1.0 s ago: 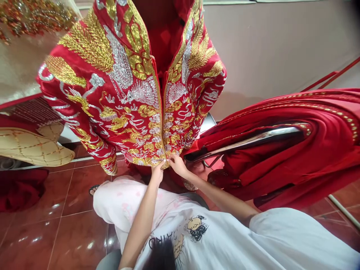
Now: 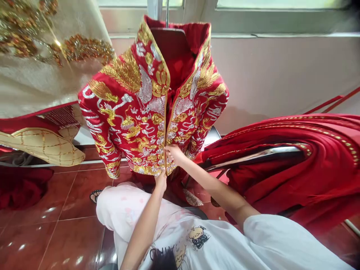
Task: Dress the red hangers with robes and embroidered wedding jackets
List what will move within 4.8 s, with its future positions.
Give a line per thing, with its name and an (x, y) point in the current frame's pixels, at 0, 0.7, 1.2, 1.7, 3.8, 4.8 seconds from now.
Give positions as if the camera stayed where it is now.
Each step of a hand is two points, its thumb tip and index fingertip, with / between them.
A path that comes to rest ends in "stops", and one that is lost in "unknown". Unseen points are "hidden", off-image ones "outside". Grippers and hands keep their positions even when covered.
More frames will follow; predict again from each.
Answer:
red jacket with gold and silver embroidery: (159, 124) (159, 123) (167, 121) hidden hidden (132, 169)
left hand: (166, 166)/(162, 166) (163, 166)/(160, 166) (161, 166)/(158, 168) (112, 80)/(107, 77) unknown

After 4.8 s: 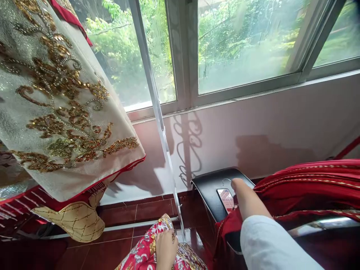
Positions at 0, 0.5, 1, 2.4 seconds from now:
red jacket with gold and silver embroidery: (155, 251) (152, 269) outside outside
red hanger with black arms: hidden hidden (224, 170) (192, 116)
left hand: (175, 236)/(175, 235) (177, 237)/(178, 237) (210, 207)/(201, 190) (157, 157)/(160, 157)

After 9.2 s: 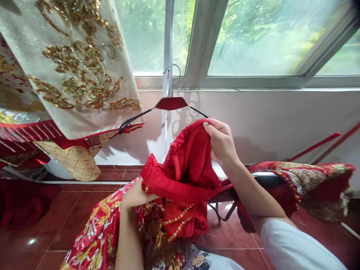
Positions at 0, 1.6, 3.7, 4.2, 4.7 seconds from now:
red pleated robe with gold trim: (186, 180) (178, 189) (172, 169) (174, 164) (174, 163)
left hand: (164, 194)/(162, 178) (118, 159)/(118, 156) (137, 132)/(130, 130) (129, 138)/(126, 136) (121, 127)/(117, 128)
right hand: (202, 124)/(199, 128) (219, 169)/(215, 168) (199, 142)/(199, 143) (214, 108)/(202, 122) (208, 123)/(199, 126)

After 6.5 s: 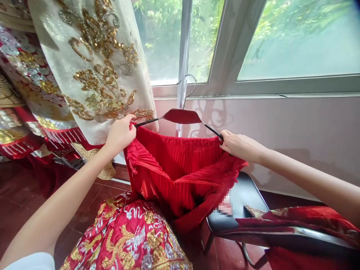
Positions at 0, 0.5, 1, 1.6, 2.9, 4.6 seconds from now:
red pleated robe with gold trim: (180, 178) (176, 175) (181, 172) (181, 175) (184, 172) (188, 177)
left hand: (133, 127)/(136, 119) (147, 127)/(145, 126) (147, 126)/(145, 128) (147, 127)/(145, 128) (150, 133)/(146, 120) (153, 143)/(150, 154)
right hand: (222, 144)/(223, 144) (225, 141)/(223, 139) (230, 139)/(224, 136) (232, 134)/(229, 134) (231, 135)/(226, 126) (219, 134)/(207, 121)

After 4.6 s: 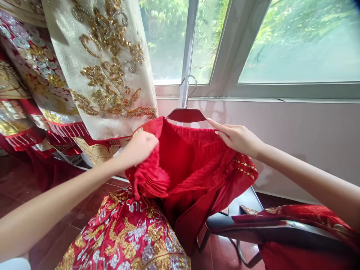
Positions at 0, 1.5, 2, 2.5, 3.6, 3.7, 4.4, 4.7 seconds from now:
red pleated robe with gold trim: (188, 173) (186, 164) (181, 165) (179, 162) (179, 168) (180, 168) (178, 164) (178, 161)
left hand: (156, 139)/(153, 149) (207, 115)/(205, 115) (164, 116)/(163, 112) (159, 120)/(150, 127) (160, 113)/(156, 124) (162, 114)/(157, 126) (162, 163)/(157, 176) (175, 173)/(170, 184)
right hand: (219, 133)/(208, 120) (231, 124)/(229, 124) (232, 135)/(224, 133) (236, 146)/(240, 150) (219, 115)/(219, 124) (217, 116)/(220, 128) (196, 171)/(204, 178) (189, 157)/(185, 165)

